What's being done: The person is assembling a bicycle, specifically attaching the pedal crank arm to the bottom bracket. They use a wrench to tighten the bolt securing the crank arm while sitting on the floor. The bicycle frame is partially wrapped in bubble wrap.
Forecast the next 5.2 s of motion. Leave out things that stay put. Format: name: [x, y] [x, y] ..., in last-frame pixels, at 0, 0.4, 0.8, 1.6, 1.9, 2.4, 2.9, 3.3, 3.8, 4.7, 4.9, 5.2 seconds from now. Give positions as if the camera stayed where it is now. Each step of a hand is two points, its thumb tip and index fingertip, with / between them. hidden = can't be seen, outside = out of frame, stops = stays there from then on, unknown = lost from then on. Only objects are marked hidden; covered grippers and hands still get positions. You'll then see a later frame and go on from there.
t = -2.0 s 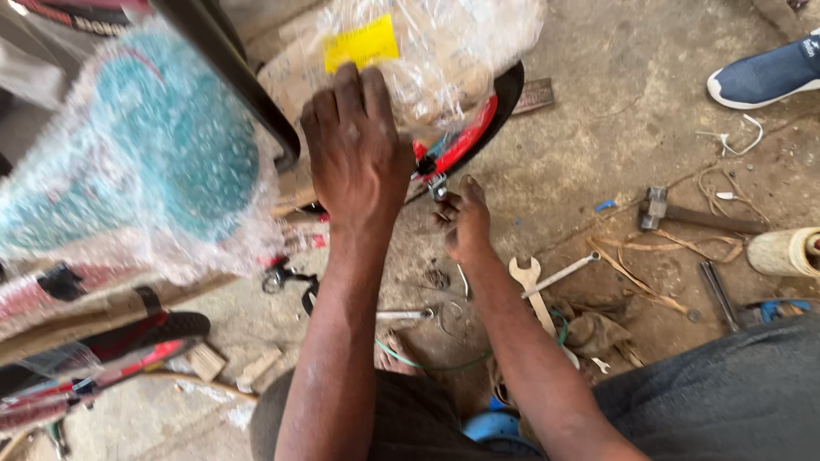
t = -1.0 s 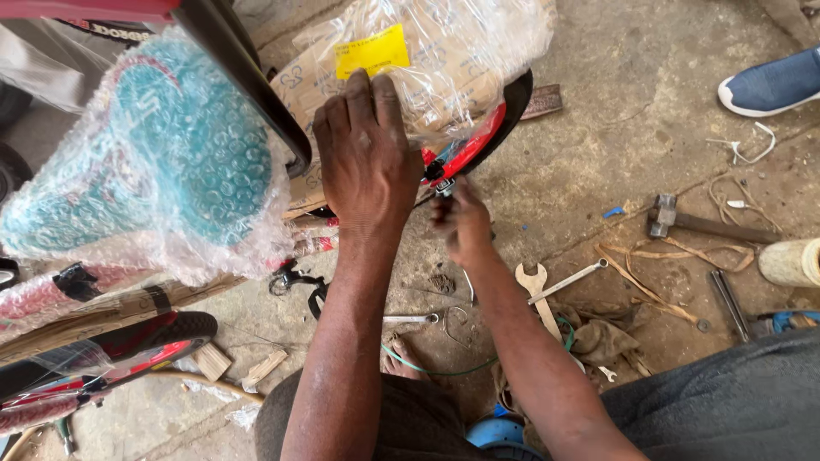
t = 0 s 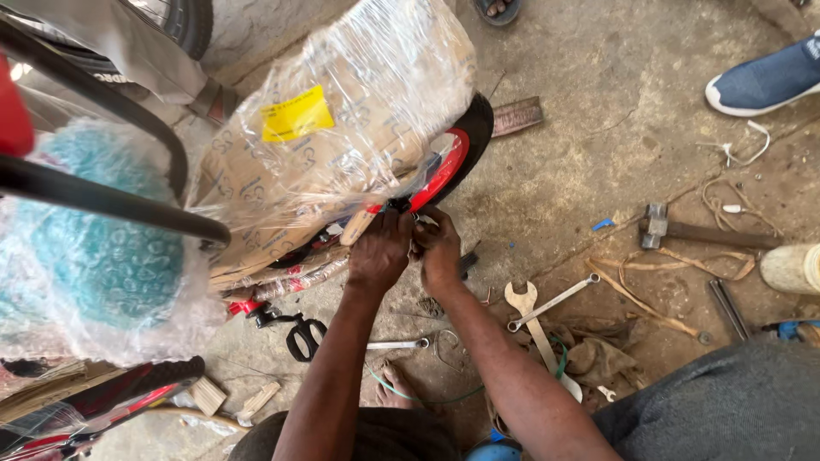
partly wrapped red children's bicycle: [263, 211] [257, 212] [256, 206] [262, 208] [261, 209] [268, 205] [267, 203] [246, 203] [239, 203] [259, 200] stops
long silver ring spanner: [553, 302] [553, 302] [553, 302] [553, 302] [553, 302] [553, 302] [553, 302] [553, 302] [553, 302] [543, 274] [531, 241] [462, 206]
training wheel with black bracket: [459, 260] [460, 263] [431, 239] [444, 258] [438, 255] [458, 268] [458, 266] [464, 263] [449, 257] [441, 259] stops
left hand: [404, 233]/[403, 220] [408, 239]/[403, 228] [404, 231]/[406, 220] [403, 230]/[407, 221] [403, 228]/[406, 220] [412, 230]/[411, 220] [411, 225]/[410, 217] [408, 227]/[408, 204] [402, 226]/[408, 215] [409, 235]/[404, 215] [411, 239]/[406, 215] [422, 246]/[409, 212]
right hand: [418, 226]/[420, 208] [419, 227]/[418, 231] [421, 238]/[431, 221] [422, 236]/[425, 221] [426, 235]/[431, 225] [427, 227]/[419, 230] [427, 222]/[417, 229] [426, 219]/[416, 228] [509, 253]/[509, 248] [544, 253]/[549, 253] [530, 226]/[538, 209] [460, 188]/[457, 184]

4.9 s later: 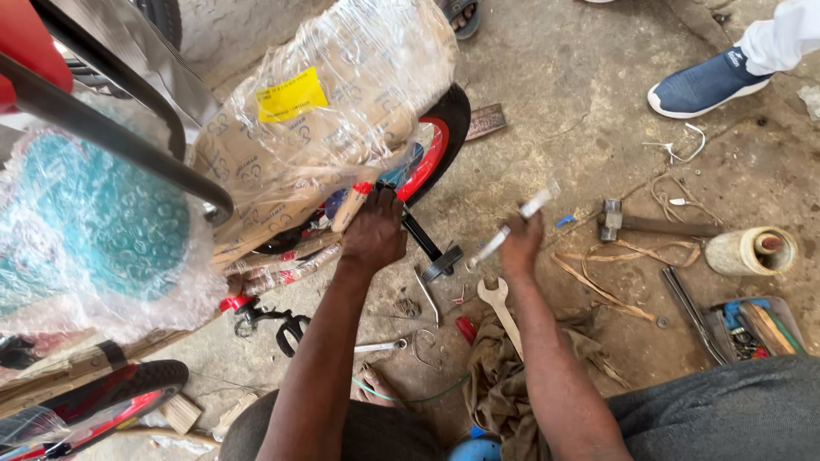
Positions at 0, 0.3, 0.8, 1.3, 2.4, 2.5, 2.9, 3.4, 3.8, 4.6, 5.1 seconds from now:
partly wrapped red children's bicycle: [254, 196] [253, 196] [257, 196] [258, 194] [261, 195] [257, 197] [257, 192] [255, 192] [256, 197] [251, 194] [245, 233]
long silver ring spanner: [512, 227] [451, 181] [424, 188] [449, 208] [446, 207] [468, 203] [441, 211] [457, 176] [444, 182] [455, 170] [452, 198]
training wheel with black bracket: [430, 250] [431, 248] [418, 238] [432, 241] [432, 241] [429, 247] stops
left hand: [400, 232]/[394, 209] [411, 238]/[397, 206] [403, 220]/[401, 200] [414, 220]/[403, 196] [403, 209]/[397, 184] [402, 216]/[397, 191] [404, 215]/[397, 189] [407, 221]/[397, 200] [404, 211]/[398, 189] [403, 211]/[396, 190] [395, 230]/[397, 212]
right hand: [510, 218]/[516, 203] [446, 177]/[443, 174] [412, 201]/[415, 201] [456, 197]/[452, 200] [452, 196]/[446, 202] [465, 202]/[458, 207] [451, 198]/[446, 202] [459, 170]/[453, 176] [431, 186]/[431, 189] [441, 188]/[437, 192] [493, 166]/[487, 140]

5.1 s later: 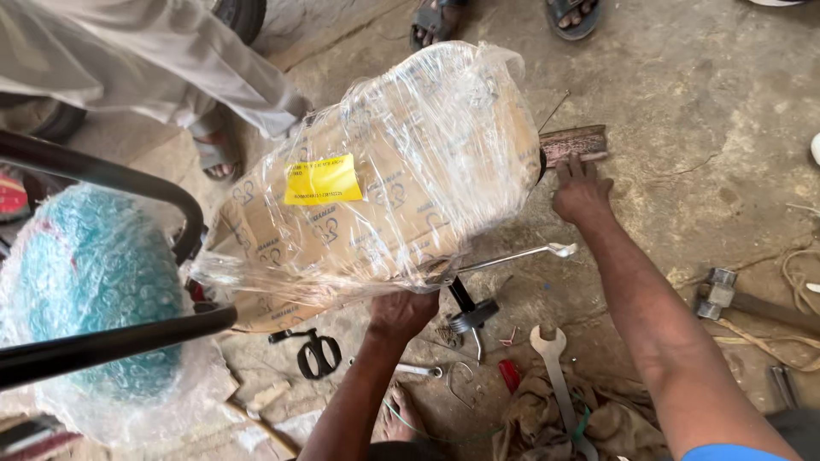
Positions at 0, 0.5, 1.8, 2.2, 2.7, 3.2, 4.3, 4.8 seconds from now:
partly wrapped red children's bicycle: [269, 262] [266, 242] [292, 223] [298, 214] [316, 223] [328, 219] [339, 201] [309, 204]
long silver ring spanner: [510, 259] [510, 259] [493, 263] [466, 269] [487, 300] [476, 297] [484, 281] [492, 275]
training wheel with black bracket: [466, 303] [454, 315] [456, 306] [465, 318] [466, 311] [472, 313] [471, 295] [459, 298]
flat reddish-brown wooden block: [573, 146] [584, 210] [597, 220] stops
left hand: [431, 275]/[436, 254] [433, 281]/[414, 262] [444, 287]/[420, 271] [454, 249]/[456, 255] [455, 248]/[450, 247] [455, 244]/[450, 239] [463, 236]/[459, 233] [460, 256]/[446, 252]
right hand: [563, 194]/[562, 159] [567, 257]/[560, 242] [475, 285]/[483, 272] [456, 299]/[458, 295] [489, 324]/[481, 297] [490, 320]/[482, 286] [475, 312]/[476, 310] [496, 323]/[496, 334]

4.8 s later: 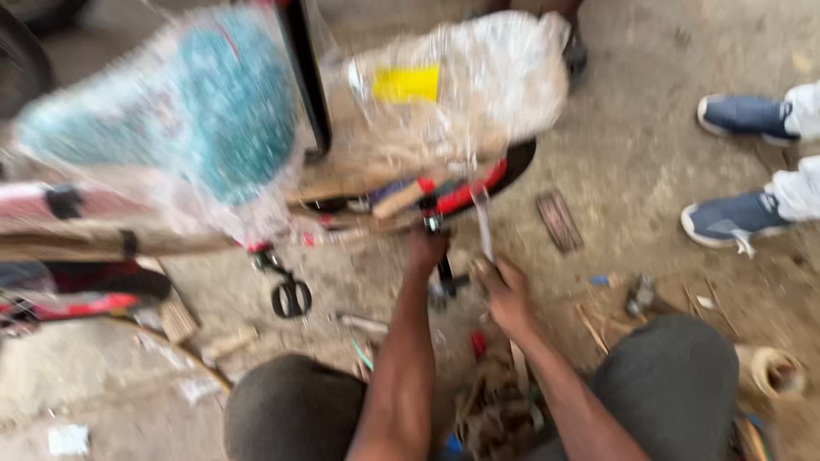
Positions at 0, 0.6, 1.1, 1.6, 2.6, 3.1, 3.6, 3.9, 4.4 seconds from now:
partly wrapped red children's bicycle: [333, 166] [324, 188] [333, 187] [323, 196] [336, 198] [327, 197] [333, 197] [334, 201] [327, 182]
long silver ring spanner: [487, 241] [478, 283] [498, 229] stops
silver axle nut: [433, 224] [433, 224] [436, 240] hidden hidden [431, 241] [433, 239] stops
left hand: [452, 238]/[438, 236] [414, 250]/[412, 243] [412, 235]/[403, 223] [462, 275]/[452, 292] [436, 249]/[423, 238] [416, 223]/[406, 204] [418, 220]/[408, 203] [419, 222]/[408, 207] [433, 263]/[413, 254]
right hand: [486, 274]/[483, 286] [479, 291]/[480, 282] [478, 241]/[482, 241] [485, 254]/[472, 233] [458, 245]/[470, 234] [459, 248]/[473, 240] [458, 248]/[471, 239] stops

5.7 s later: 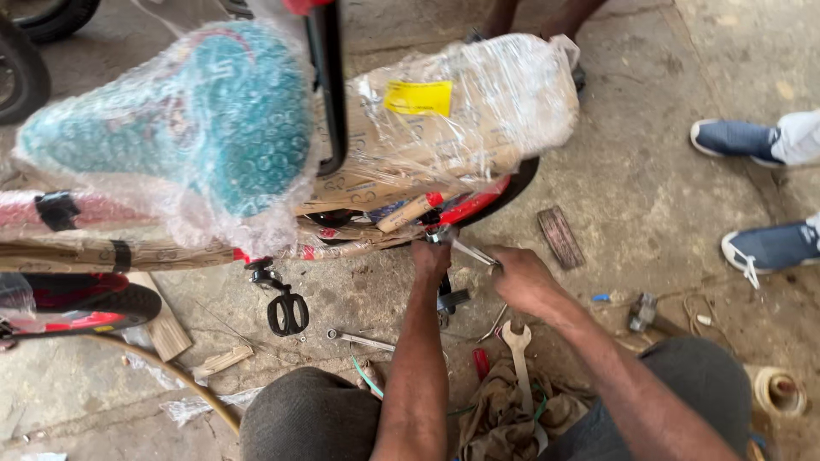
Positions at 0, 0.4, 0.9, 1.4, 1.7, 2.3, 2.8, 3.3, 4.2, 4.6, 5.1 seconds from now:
partly wrapped red children's bicycle: [346, 179] [347, 186] [345, 196] [341, 183] [336, 187] [337, 178] [329, 191] [332, 190] [316, 177] [303, 194] [275, 208]
long silver ring spanner: [487, 259] [529, 258] [447, 271] [446, 270] [453, 265] [449, 269] [441, 284] [453, 278] [483, 228] [477, 233] [475, 241]
training wheel with black bracket: [447, 288] [451, 286] [444, 301] [443, 301] [442, 294] [439, 294] [436, 310] [439, 302] [432, 282] [428, 283] [434, 295]
silver axle nut: [437, 237] [434, 237] [434, 237] [434, 237] [434, 237] [430, 224] [423, 237] [428, 242] [420, 235] [411, 246] [413, 247]
left hand: [454, 229]/[444, 230] [456, 232]/[445, 230] [429, 223]/[435, 219] [451, 234]/[443, 234] [446, 222]/[444, 228] [450, 232]/[438, 244] [443, 235]/[431, 235] [442, 240]/[427, 238] [418, 255]/[402, 252] [443, 263]/[433, 278] [436, 264]/[432, 272]
right hand: [494, 274]/[481, 251] [510, 290]/[502, 277] [448, 287]/[443, 295] [443, 279]/[444, 299] [451, 270]/[444, 282] [446, 280]/[448, 297] [432, 289]/[434, 308] [445, 283]/[447, 304] [481, 238]/[481, 229] [478, 246]/[473, 229] [457, 249]/[458, 239]

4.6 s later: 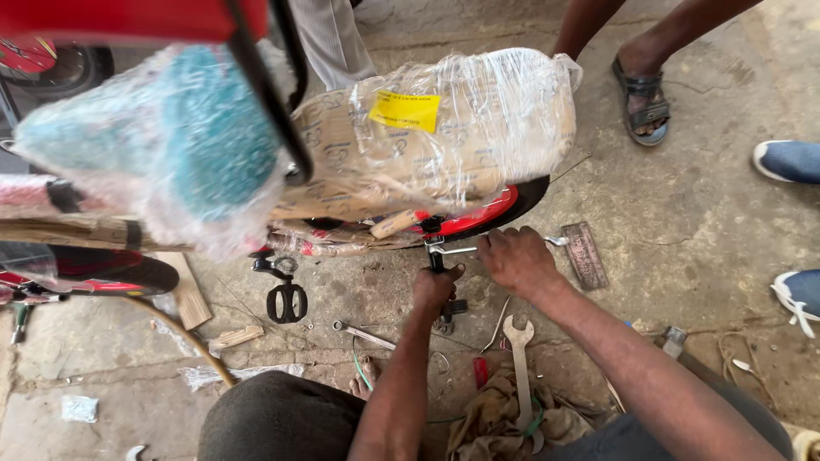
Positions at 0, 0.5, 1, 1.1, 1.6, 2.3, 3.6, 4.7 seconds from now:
partly wrapped red children's bicycle: [331, 186] [305, 197] [321, 190] [321, 188] [303, 227] [303, 205] [327, 190] [329, 189]
long silver ring spanner: [497, 246] [494, 254] [502, 250] [501, 252] [493, 257] [485, 262] [509, 249] [509, 249]
training wheel with black bracket: [443, 288] [449, 301] [450, 300] [450, 303] [449, 305] [445, 301] [450, 298] [441, 301]
left hand: [462, 271]/[451, 283] [457, 269]/[452, 276] [456, 274]/[454, 283] [456, 274]/[454, 284] [453, 257]/[451, 265] [452, 271]/[438, 266] [440, 253]/[440, 230] [433, 258]/[440, 239]
right hand: [496, 260]/[493, 241] [472, 260]/[476, 250] [504, 256]/[492, 237] [499, 258]/[492, 243] [507, 241]/[491, 237] [464, 273]/[462, 254] [428, 372]/[431, 367] [460, 291]/[459, 282]

